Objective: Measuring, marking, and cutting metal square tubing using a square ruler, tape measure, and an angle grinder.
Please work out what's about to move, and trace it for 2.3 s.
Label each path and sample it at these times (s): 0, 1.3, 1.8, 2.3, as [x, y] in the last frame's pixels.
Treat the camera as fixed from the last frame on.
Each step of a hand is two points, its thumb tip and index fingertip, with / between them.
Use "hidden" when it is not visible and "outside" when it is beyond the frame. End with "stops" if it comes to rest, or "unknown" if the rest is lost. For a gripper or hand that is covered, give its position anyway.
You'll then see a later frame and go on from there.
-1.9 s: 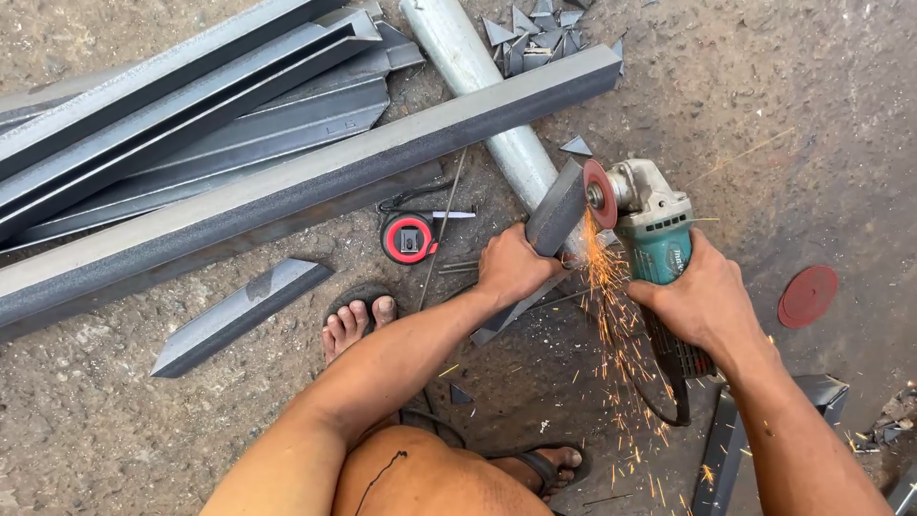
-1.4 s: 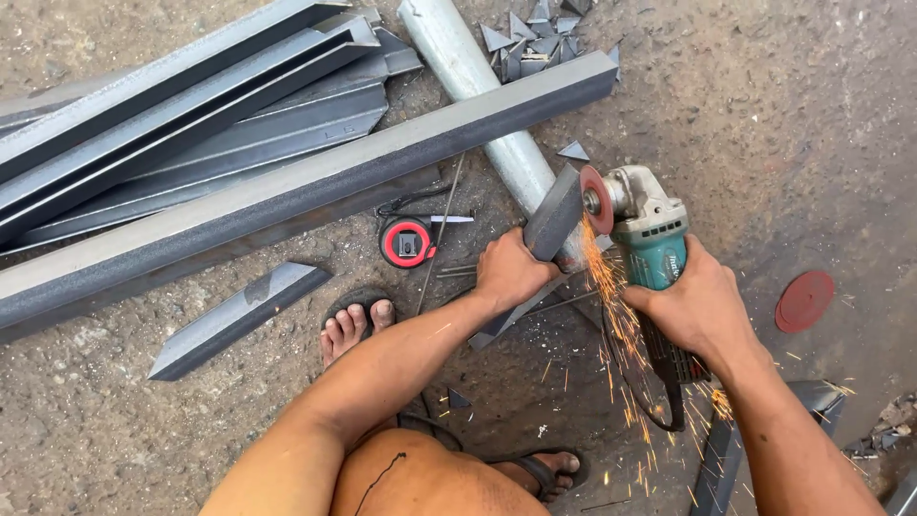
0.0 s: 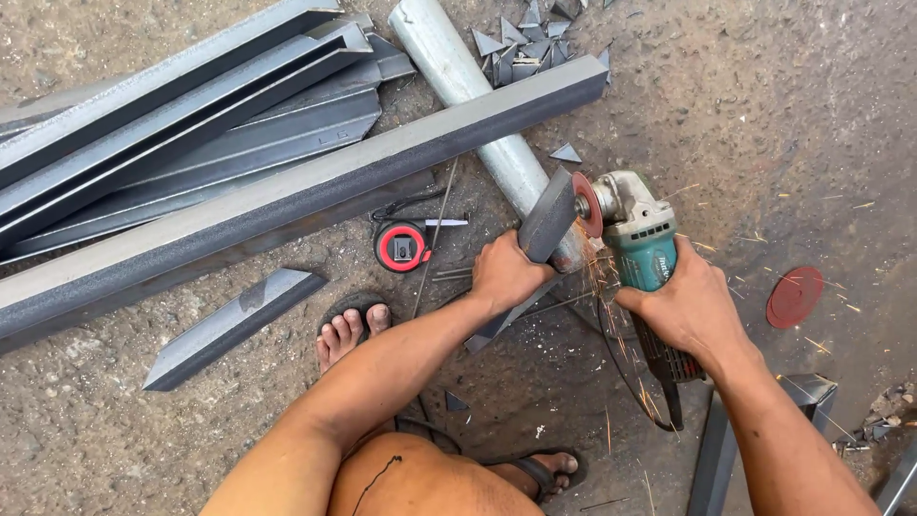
teal angle grinder: [646, 262] [648, 258] [711, 225] [682, 237]
short dark metal bar with mitered end: [543, 225] [544, 226] [556, 167] [553, 177]
left hand: [549, 276]/[530, 257] [550, 275]/[527, 256] [564, 196]/[515, 194] [561, 205]/[510, 192]
right hand: [616, 298]/[655, 262] [620, 289]/[652, 264] [675, 262]/[707, 235] [655, 264]/[680, 237]

